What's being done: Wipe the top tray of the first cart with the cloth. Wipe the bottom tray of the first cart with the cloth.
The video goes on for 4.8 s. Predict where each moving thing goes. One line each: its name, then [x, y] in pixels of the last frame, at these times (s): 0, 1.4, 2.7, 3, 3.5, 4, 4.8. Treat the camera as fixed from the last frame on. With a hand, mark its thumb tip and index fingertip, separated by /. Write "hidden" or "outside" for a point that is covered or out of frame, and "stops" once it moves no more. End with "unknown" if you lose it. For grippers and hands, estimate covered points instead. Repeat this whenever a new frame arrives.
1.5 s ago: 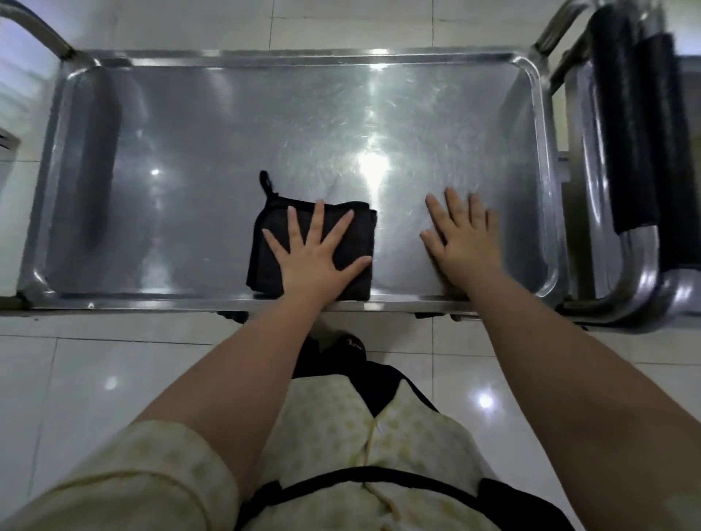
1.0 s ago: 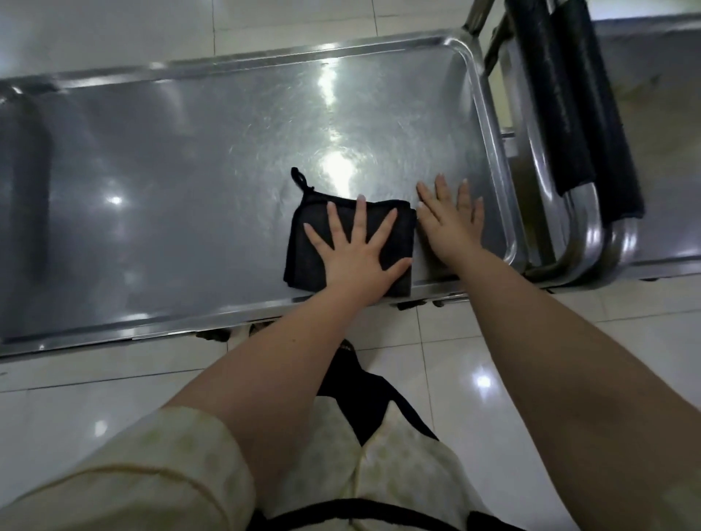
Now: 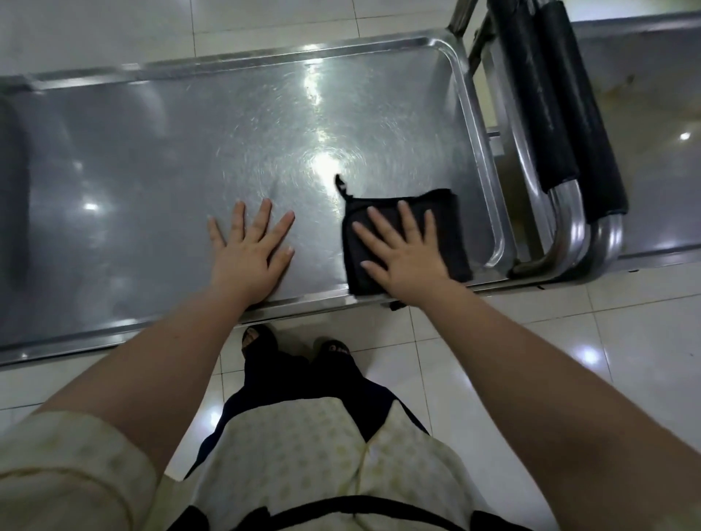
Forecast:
dark folded cloth: [404, 242] [361, 233] [168, 452] [207, 453] [296, 380] [323, 278] [360, 265]
left hand: [289, 246]/[286, 212] [360, 283]/[357, 242] [120, 462]/[143, 430] [164, 458]/[180, 435] [265, 381]/[278, 362] [299, 293]/[303, 280] [306, 243]/[300, 221]
right hand: [365, 258]/[361, 219] [404, 265]/[391, 253] [199, 444]/[204, 424] [239, 445]/[237, 433] [325, 377]/[317, 364] [353, 284]/[342, 271] [341, 268]/[349, 242]

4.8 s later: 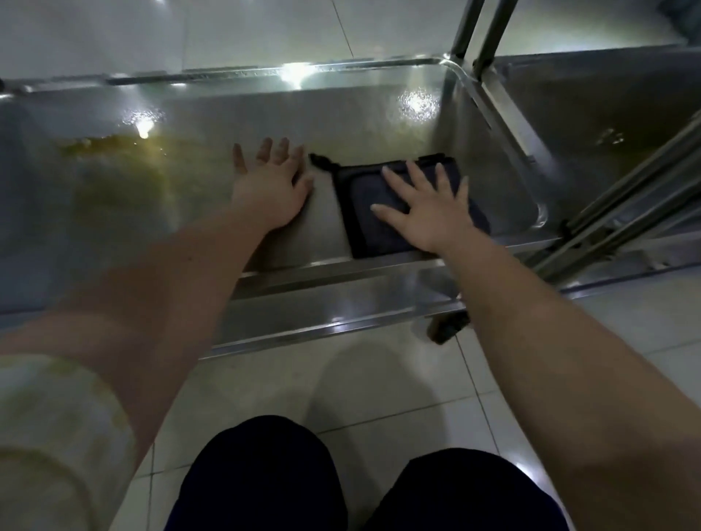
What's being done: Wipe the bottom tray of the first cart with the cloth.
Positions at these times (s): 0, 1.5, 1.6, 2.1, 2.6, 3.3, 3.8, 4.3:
dark folded cloth: [407, 207] [357, 184] [354, 158] [351, 175] [358, 174] [357, 191] [359, 129] [390, 136]
left hand: [308, 174]/[298, 145] [279, 162]/[278, 135] [277, 161]/[275, 132] [278, 160]/[269, 130] [277, 139]/[271, 113] [278, 139]/[276, 113] [279, 141]/[275, 116] [298, 149]/[295, 122]
right hand: [374, 208]/[385, 169] [319, 193]/[320, 154] [313, 164]/[322, 128] [314, 182]/[320, 144] [320, 177]/[322, 142] [315, 200]/[325, 160] [323, 124]/[336, 100] [357, 141]/[364, 113]

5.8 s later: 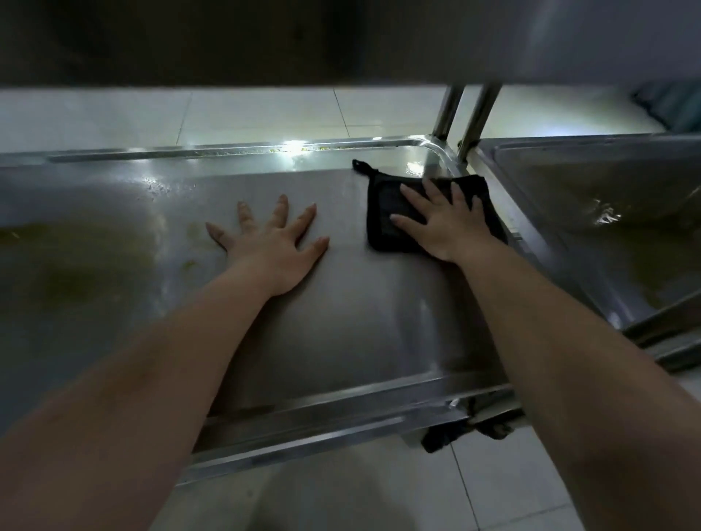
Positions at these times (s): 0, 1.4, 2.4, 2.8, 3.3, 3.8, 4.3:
dark folded cloth: [432, 214] [398, 222] [263, 316] [243, 231] [158, 293] [117, 293] [134, 224]
left hand: [327, 234]/[313, 199] [323, 232]/[311, 199] [301, 305]/[293, 258] [287, 226]/[276, 191] [207, 299]/[212, 248] [173, 296]/[172, 245] [182, 219]/[174, 182]
right hand: [395, 217]/[405, 187] [356, 229]/[368, 195] [315, 229]/[319, 209] [316, 235]/[319, 209] [301, 245]/[318, 211] [211, 232]/[223, 202] [211, 237]/[229, 206]

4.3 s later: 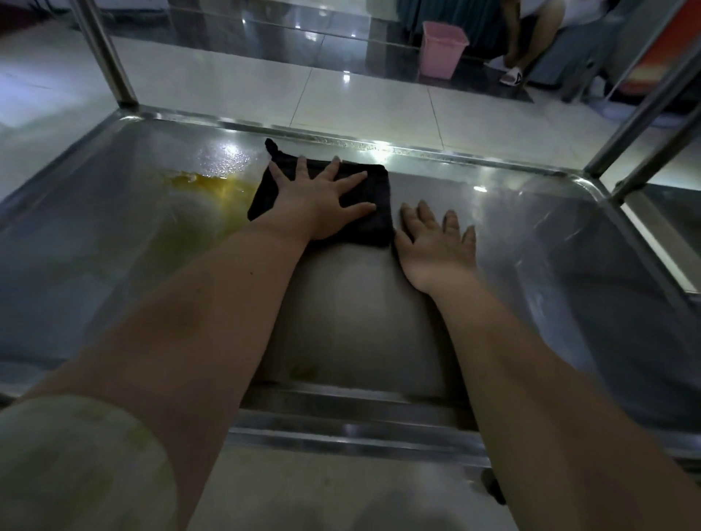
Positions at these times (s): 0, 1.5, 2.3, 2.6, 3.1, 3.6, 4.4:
dark folded cloth: [324, 200] [274, 307] [267, 328] [259, 331] [243, 327] [199, 317] [99, 336]
left hand: [374, 205]/[364, 169] [336, 328]/[331, 262] [340, 364]/[329, 289] [330, 368]/[316, 288] [311, 364]/[298, 285] [296, 316]/[281, 258] [194, 344]/[190, 274]
right hand: [395, 226]/[407, 201] [387, 253]/[380, 237] [388, 314]/[390, 275] [390, 315]/[392, 274] [391, 316]/[393, 275] [386, 312]/[390, 275] [253, 235]/[265, 193]

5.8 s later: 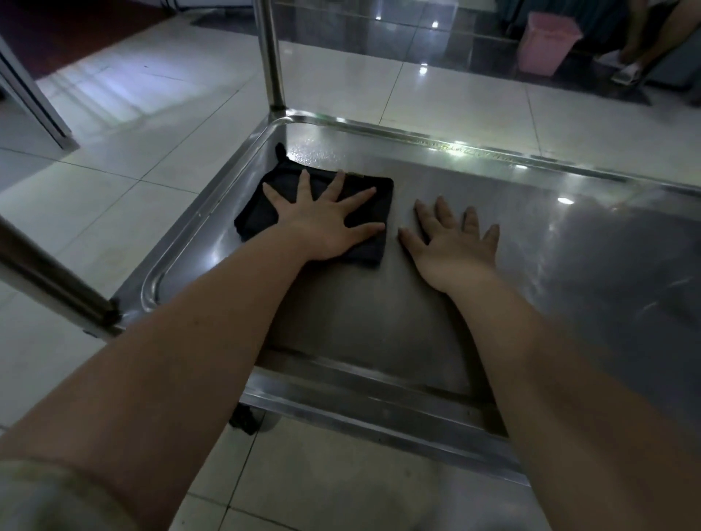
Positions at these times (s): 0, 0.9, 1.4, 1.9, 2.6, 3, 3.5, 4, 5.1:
dark folded cloth: [319, 212] [320, 210] [324, 219] [309, 182] [225, 312] [273, 272] [318, 294] [457, 331] outside
left hand: [382, 223]/[373, 186] [386, 221]/[374, 181] [380, 237]/[377, 196] [364, 191]/[357, 159] [291, 335]/[290, 271] [341, 288]/[335, 238] [390, 319]/[381, 259] [554, 376]/[530, 304] [565, 313]/[562, 273]
right hand: [404, 227]/[421, 198] [402, 217]/[419, 190] [408, 216]/[422, 190] [399, 220]/[416, 192] [376, 237]/[385, 201] [401, 295]/[403, 244] [440, 304]/[440, 257] [585, 293]/[572, 271] outside

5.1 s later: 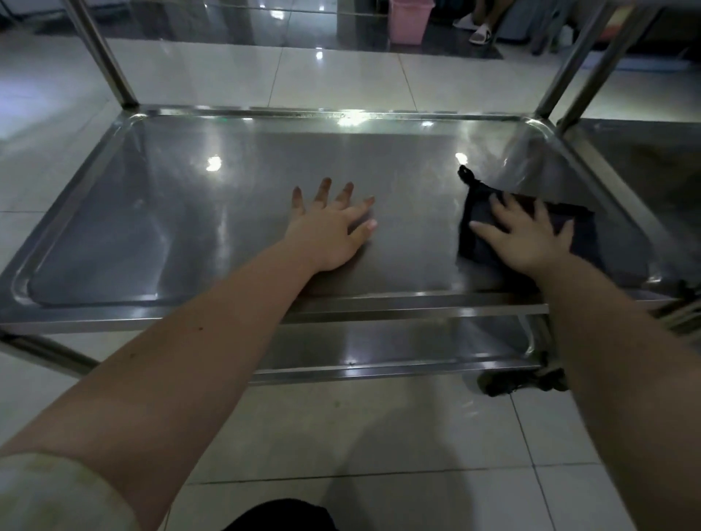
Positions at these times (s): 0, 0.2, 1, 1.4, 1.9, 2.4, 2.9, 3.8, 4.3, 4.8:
dark folded cloth: [529, 235] [484, 250] [481, 250] [483, 245] [513, 205] [623, 360] [508, 400] [466, 343] [467, 342] [460, 286]
left hand: [371, 220]/[372, 192] [392, 220]/[396, 192] [460, 234]/[459, 205] [509, 296]/[502, 251] [502, 191]/[516, 184] [561, 311]/[604, 301] [476, 376]/[484, 371] [421, 322]/[420, 306] [403, 311]/[403, 289] [406, 310]/[404, 288]
right hand: [470, 224]/[490, 197] [430, 255]/[437, 213] [494, 276]/[486, 241] [530, 258]/[522, 256] [538, 209]/[538, 193] outside/[680, 325] [553, 407]/[534, 387] [486, 356]/[484, 345] [428, 340]/[436, 311] [426, 284]/[437, 261]

